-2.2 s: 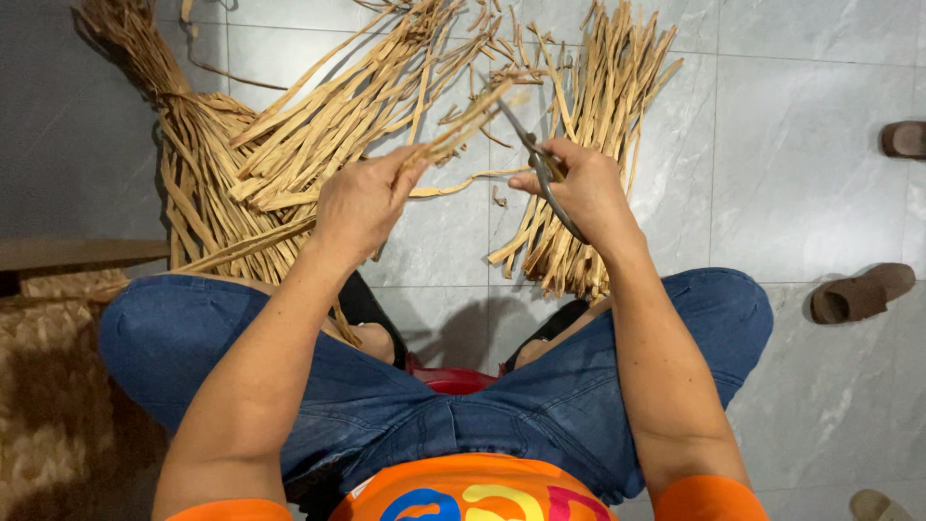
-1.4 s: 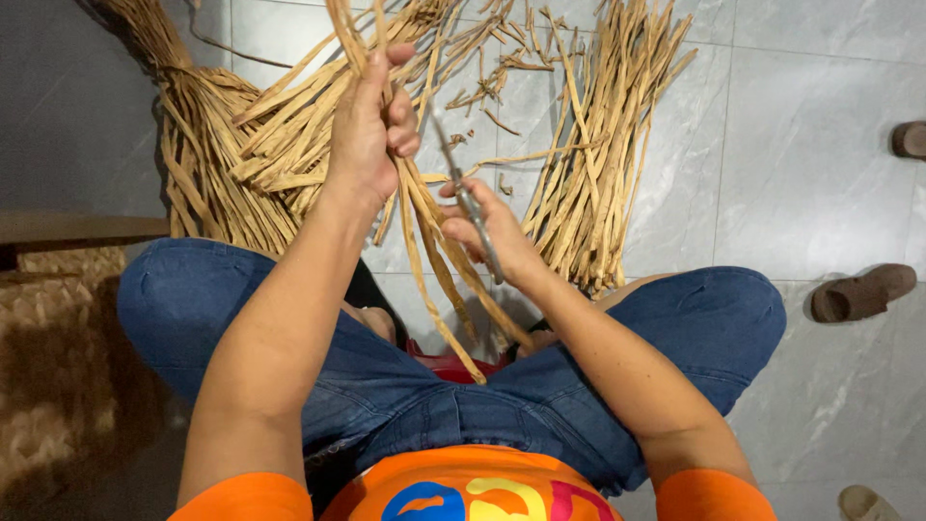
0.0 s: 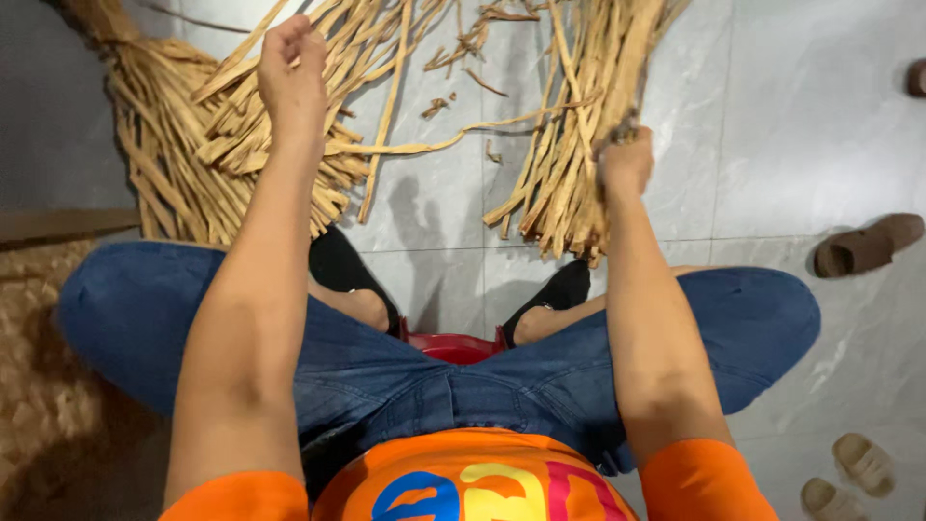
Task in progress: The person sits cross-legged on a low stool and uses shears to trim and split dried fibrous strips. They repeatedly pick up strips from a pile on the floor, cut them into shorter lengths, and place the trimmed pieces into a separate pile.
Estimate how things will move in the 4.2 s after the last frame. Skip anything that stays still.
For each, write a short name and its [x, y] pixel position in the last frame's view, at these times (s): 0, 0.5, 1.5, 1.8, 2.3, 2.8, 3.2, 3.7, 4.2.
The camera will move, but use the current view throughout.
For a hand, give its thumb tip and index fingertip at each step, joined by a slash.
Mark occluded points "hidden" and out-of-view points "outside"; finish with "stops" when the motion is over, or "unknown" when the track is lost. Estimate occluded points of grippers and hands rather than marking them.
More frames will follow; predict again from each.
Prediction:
metal shears: [627, 127] [686, 77] [704, 60] [691, 63] [684, 65] [675, 69] [679, 68] [677, 75] [577, 96]
long wavy dried strip: [412, 149] [405, 144] [294, 16] hidden hidden hidden hidden hidden hidden
bunch of wide dried strips: hidden hidden hidden hidden [355, 67] [346, 64] [331, 42] [354, 36] outside
left hand: [317, 33]/[307, 21] [365, 150]/[366, 140] [295, 70]/[296, 51] [337, 119]/[324, 102] [342, 127]/[327, 104] [350, 105]/[326, 86] [334, 84]/[328, 78] [361, 59]/[366, 46] outside
right hand: [598, 145]/[624, 133] [651, 111]/[682, 87] [662, 96]/[689, 66] [651, 102]/[676, 71] [643, 103]/[668, 73] [637, 107]/[663, 73] [638, 108]/[665, 70] [634, 115]/[662, 74] [548, 118]/[553, 103]

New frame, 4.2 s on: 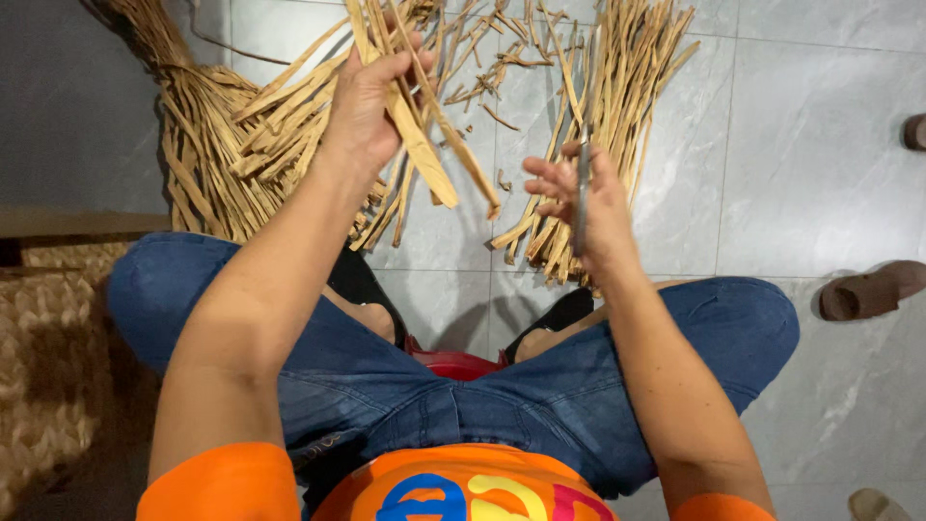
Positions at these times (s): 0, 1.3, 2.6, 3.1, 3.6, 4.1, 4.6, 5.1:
metal shears: [584, 145] [523, 153] [529, 162] [524, 161] [532, 159] [477, 171] [445, 264] [554, 170]
bunch of wide dried strips: [383, 58] [434, 61] [337, 55] [342, 58] [340, 62] [400, 71] [356, 92] [336, 111]
left hand: [406, 60]/[395, 28] [451, 63]/[466, 31] [358, 38]/[356, 19] [370, 44]/[369, 30] [377, 56]/[378, 44] [449, 106]/[449, 100] outside outside/[398, 23]
right hand: [558, 163]/[563, 150] [493, 189]/[512, 161] [495, 184]/[511, 157] [493, 178]/[511, 153] [507, 171]/[505, 176] [457, 213]/[493, 163] [428, 292]/[441, 253] [517, 201]/[534, 154]

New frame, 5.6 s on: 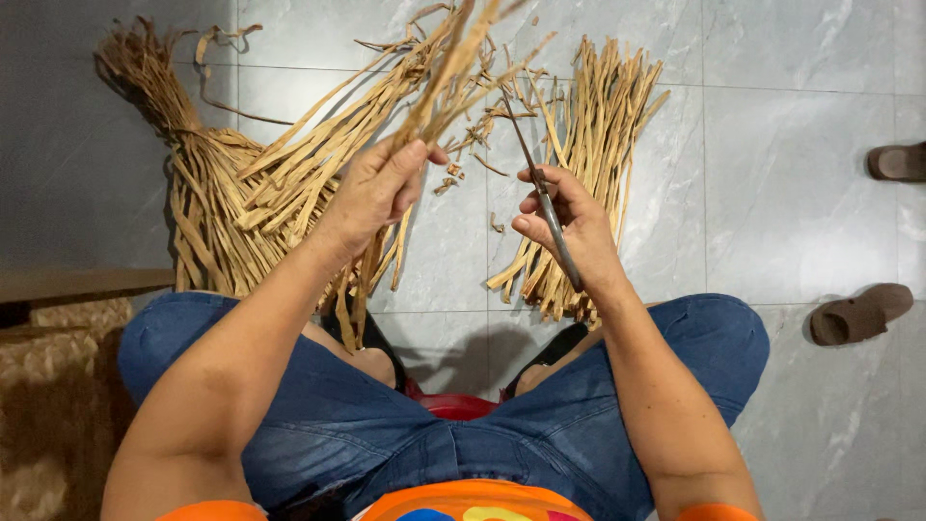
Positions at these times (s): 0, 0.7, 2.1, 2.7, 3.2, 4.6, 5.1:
metal shears: [540, 184] [551, 178] [569, 167] [585, 152] [463, 233] [679, 158] [648, 158]
bunch of wide dried strips: [391, 181] [381, 192] [383, 211] [371, 224] [395, 183] hidden hidden
left hand: [420, 142]/[443, 164] [416, 162]/[437, 173] [433, 202]/[441, 208] [431, 214]/[441, 226] [377, 79]/[396, 107] [415, 233]/[385, 209] [436, 210]/[436, 207]
right hand: [514, 223]/[526, 177] [525, 209]/[532, 178] [541, 195]/[551, 175] [561, 172]/[562, 160] [437, 264]/[447, 216] [641, 184]/[665, 163] [619, 179]/[637, 163]

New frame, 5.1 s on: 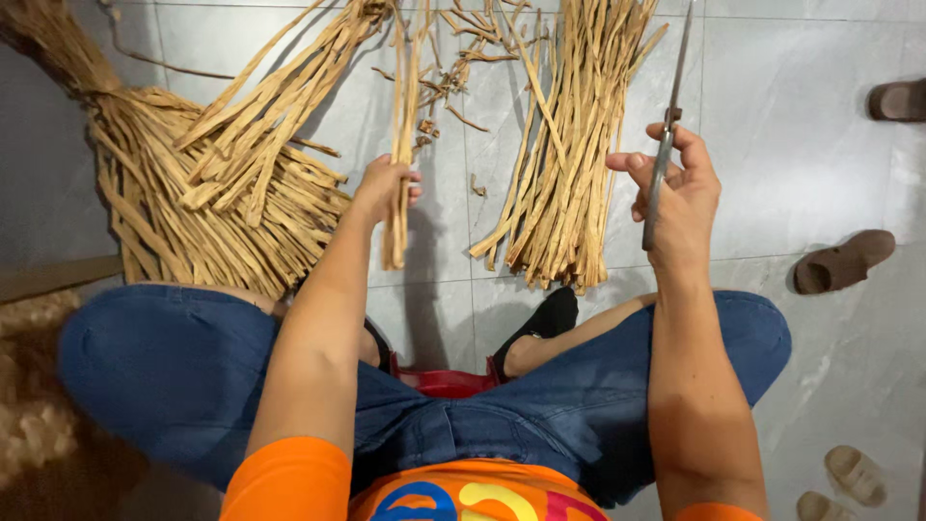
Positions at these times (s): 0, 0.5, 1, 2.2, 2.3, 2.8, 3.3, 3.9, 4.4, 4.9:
metal shears: [670, 127] [572, 164] [524, 199] [480, 210] [480, 212] [431, 278] [482, 218] [525, 174] [548, 165] [526, 183]
small bunch of dried strips: [404, 123] [424, 87] [434, 116] [429, 122] [431, 126] [357, 142] [296, 144] [346, 208] [341, 224] [347, 238]
left hand: [411, 169]/[410, 165] [423, 86]/[441, 80] [437, 130]/[459, 138] [442, 164]/[453, 162] [441, 159]/[452, 162] [335, 5]/[352, 16] [281, 4]/[335, 13] [401, 177]/[427, 178] [385, 174]/[434, 199] [420, 213]/[442, 235]
right hand: [632, 154]/[653, 131] [550, 182]/[555, 166] [511, 202]/[505, 198] [453, 225]/[468, 210] [450, 230]/[465, 215] [420, 301]/[431, 280] [467, 255]/[471, 221] [495, 226]/[506, 178] [516, 222]/[521, 168] [506, 242]/[514, 193]

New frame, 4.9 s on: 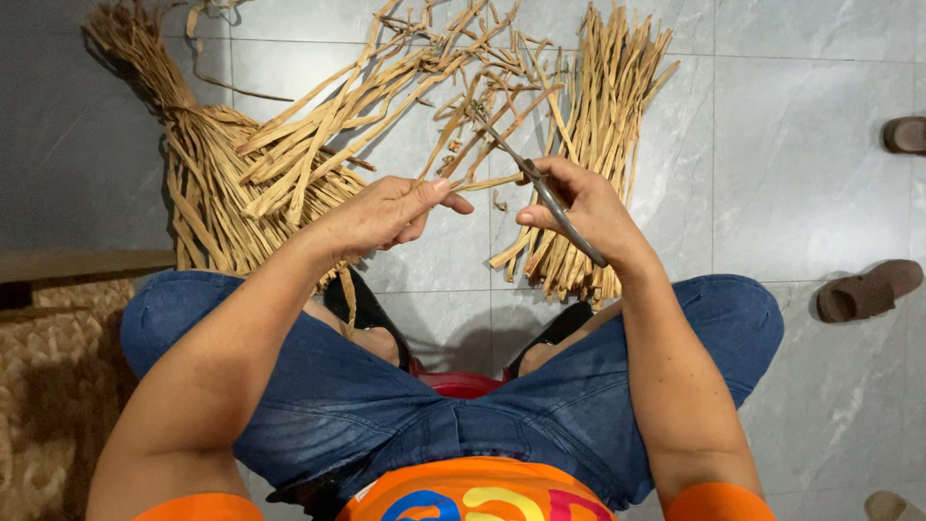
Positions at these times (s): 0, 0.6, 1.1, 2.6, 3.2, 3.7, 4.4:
metal shears: [531, 172] [534, 172] [534, 173] [624, 180] [649, 121] [626, 133] [619, 117]
small bunch of dried strips: [383, 214] [381, 218] [383, 221] [616, 141] hidden hidden hidden
small bunch of dried strips: hidden hidden hidden hidden hidden [354, 131] [343, 111]
left hand: [444, 180]/[461, 216] [445, 189]/[458, 224] [464, 210]/[459, 222] [351, 55]/[362, 64] [304, 131]/[299, 133] [337, 166]/[326, 154] [335, 143]/[328, 140]
right hand: [514, 219]/[522, 183] [513, 220]/[519, 179] [513, 207]/[522, 182] [606, 190]/[630, 186] [617, 149]/[642, 130] [598, 165]/[615, 144] [594, 151]/[611, 130]

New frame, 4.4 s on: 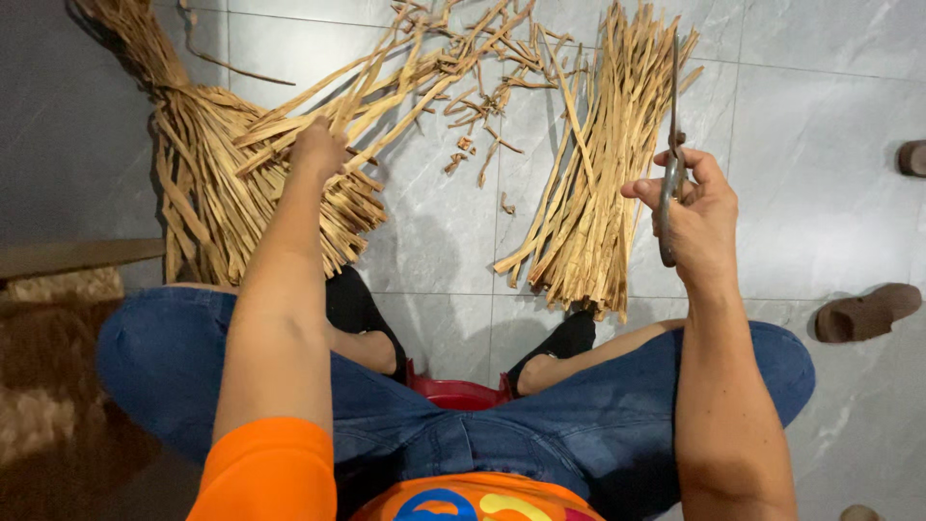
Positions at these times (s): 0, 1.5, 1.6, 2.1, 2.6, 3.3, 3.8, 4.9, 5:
metal shears: [674, 149] [554, 195] [531, 198] [478, 283] [543, 205] [533, 199] [604, 175] [633, 164] [633, 166]
small bunch of dried strips: [354, 98] [456, 99] [467, 94] [405, 154] [385, 158] [436, 195] [377, 209] [378, 225] [378, 226]
left hand: [344, 134]/[336, 129] [498, 153]/[503, 138] [499, 147]/[505, 141] outside [408, 69]/[448, 96] [476, 169]/[493, 183] [451, 182]/[446, 180] [444, 224]/[462, 187] [445, 219]/[459, 187]
right hand: [641, 183]/[662, 161] [514, 220]/[535, 200] [499, 227]/[520, 205] [462, 309]/[471, 288] [514, 248]/[532, 201] [508, 248]/[529, 198] [569, 219]/[585, 172] [606, 204]/[620, 170] [608, 201]/[617, 173]

